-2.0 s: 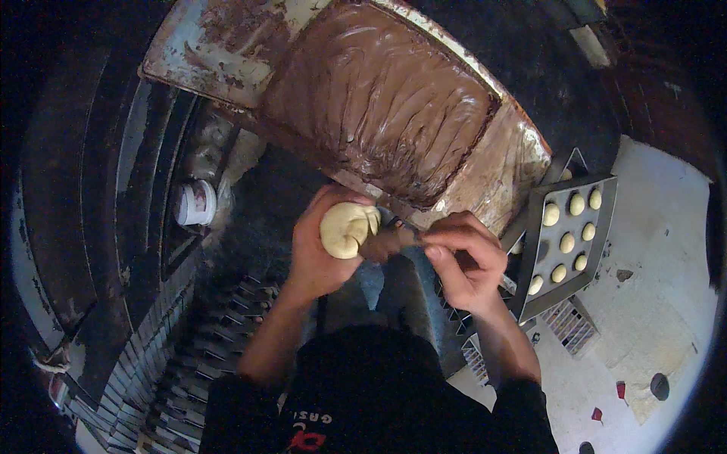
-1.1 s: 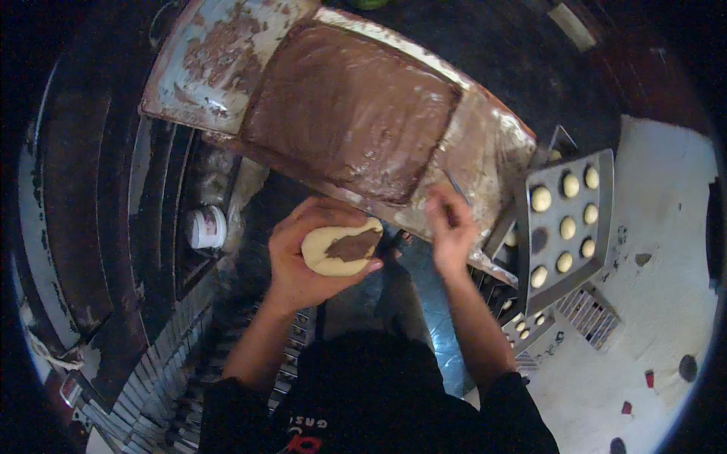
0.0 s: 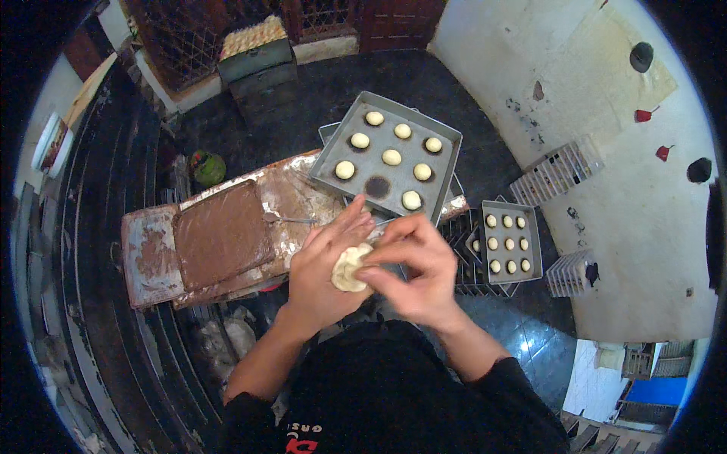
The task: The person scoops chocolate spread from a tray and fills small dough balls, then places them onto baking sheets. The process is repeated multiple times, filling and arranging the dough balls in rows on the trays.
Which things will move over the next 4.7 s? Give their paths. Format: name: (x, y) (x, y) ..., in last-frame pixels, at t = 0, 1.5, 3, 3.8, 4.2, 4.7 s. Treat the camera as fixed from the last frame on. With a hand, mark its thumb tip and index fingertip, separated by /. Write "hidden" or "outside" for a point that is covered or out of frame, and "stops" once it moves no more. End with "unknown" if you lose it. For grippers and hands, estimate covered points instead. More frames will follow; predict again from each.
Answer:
metal spoon: (291, 219) (291, 219) (291, 219) (291, 219) (286, 229) (255, 262)
dough ball: (352, 269) (496, 282) hidden (375, 186) stops
dough ball: (344, 169) (344, 169) (344, 171) (332, 287) (252, 313) (222, 312)
left hand: (375, 268)/(372, 228) (508, 281)/(491, 233) (356, 202)/(342, 191) (358, 283)/(334, 274) (273, 307)/(254, 302) (241, 310)/(223, 301)
right hand: (360, 275)/(370, 263) (514, 258)/(499, 261) (345, 178)/(350, 167) (335, 265)/(335, 250) (293, 232)/(289, 227) (269, 255)/(258, 256)

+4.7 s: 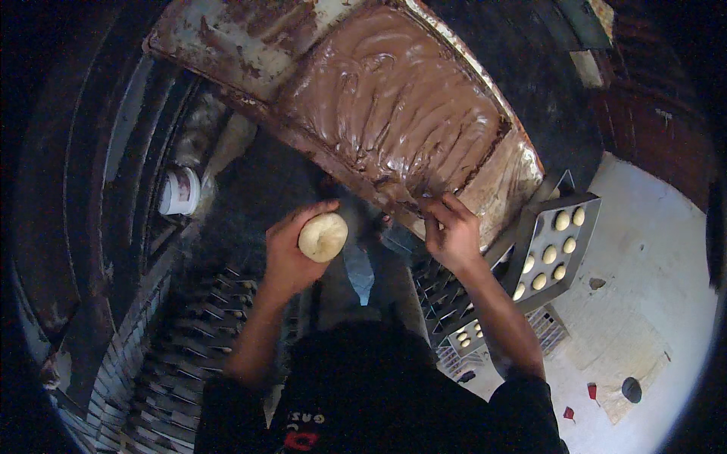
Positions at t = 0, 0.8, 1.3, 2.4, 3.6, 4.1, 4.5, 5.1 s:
metal spoon: (413, 202) (457, 239) (471, 198) (477, 205) stops
dough ball: (323, 236) (399, 240) (447, 288) (526, 442) (532, 435) (537, 372) (542, 334) (543, 276)
left hand: (340, 240)/(333, 209) (414, 251)/(408, 203) (433, 278)/(436, 244) (515, 411)/(546, 410) (515, 427)/(547, 420) (532, 356)/(544, 324) (506, 269)/(504, 252) (549, 261)/(553, 234)
right hand: (434, 215)/(424, 202) (466, 245)/(474, 248) (467, 214)/(473, 213) (512, 426)/(523, 427) (533, 418)/(535, 412) (538, 361)/(535, 352) (533, 220)/(544, 212) (537, 213)/(543, 207)

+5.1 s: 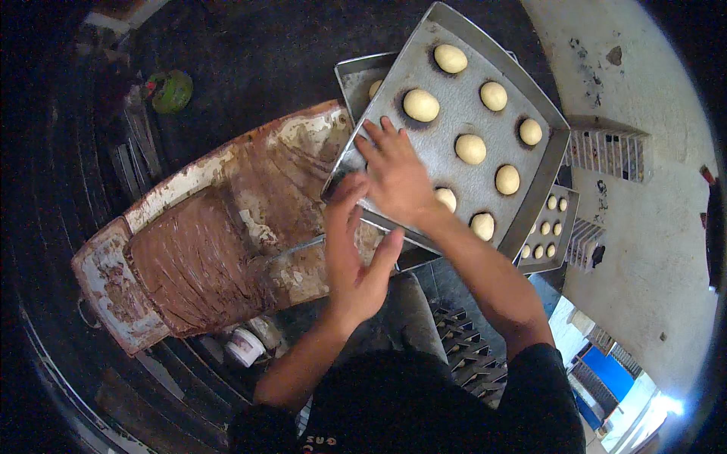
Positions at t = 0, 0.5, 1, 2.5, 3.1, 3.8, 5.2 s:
metal spoon: (291, 249) (291, 249) (291, 249) (230, 350) (275, 253) (286, 253) (286, 253)
dough ball: (437, 229) (389, 171) stops
dough ball: (421, 106) (420, 288) (349, 345) (217, 364) (237, 372) (451, 406) (527, 443)
left hand: (394, 227)/(365, 187) (401, 273)/(396, 274) (366, 348)/(338, 337) (218, 374)/(194, 361) (247, 376)/(219, 364) (488, 403)/(504, 399) outside
right hand: (366, 156)/(376, 132) (421, 283)/(415, 283) (337, 293)/(336, 276) (237, 342)/(226, 349) (285, 265)/(281, 256) (459, 416)/(476, 433) (560, 452)/(570, 438)

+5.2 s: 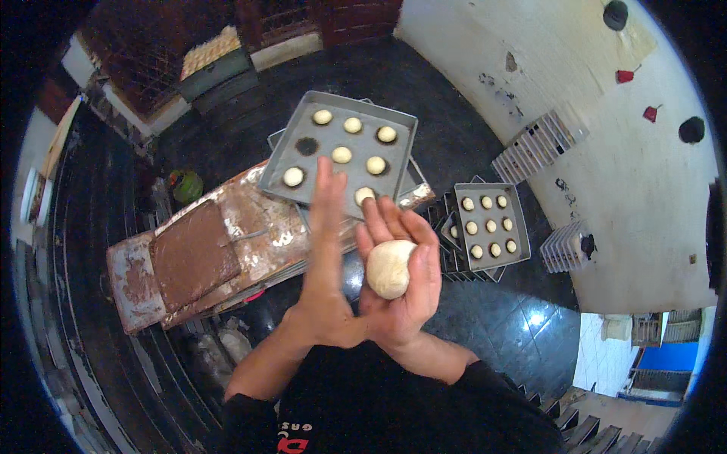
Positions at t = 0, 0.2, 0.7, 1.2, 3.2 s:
dough ball: (390, 269) (450, 251) (462, 222) (373, 197) (313, 153)
left hand: (417, 289)/(397, 211) (442, 258)/(441, 231) (487, 220)/(480, 166) (330, 167)/(319, 158) (294, 185)/(289, 177)
right hand: (429, 247)/(406, 210) (476, 239)/(461, 214) (485, 202)/(467, 200) (381, 167)/(364, 169) (342, 164)/(351, 160)

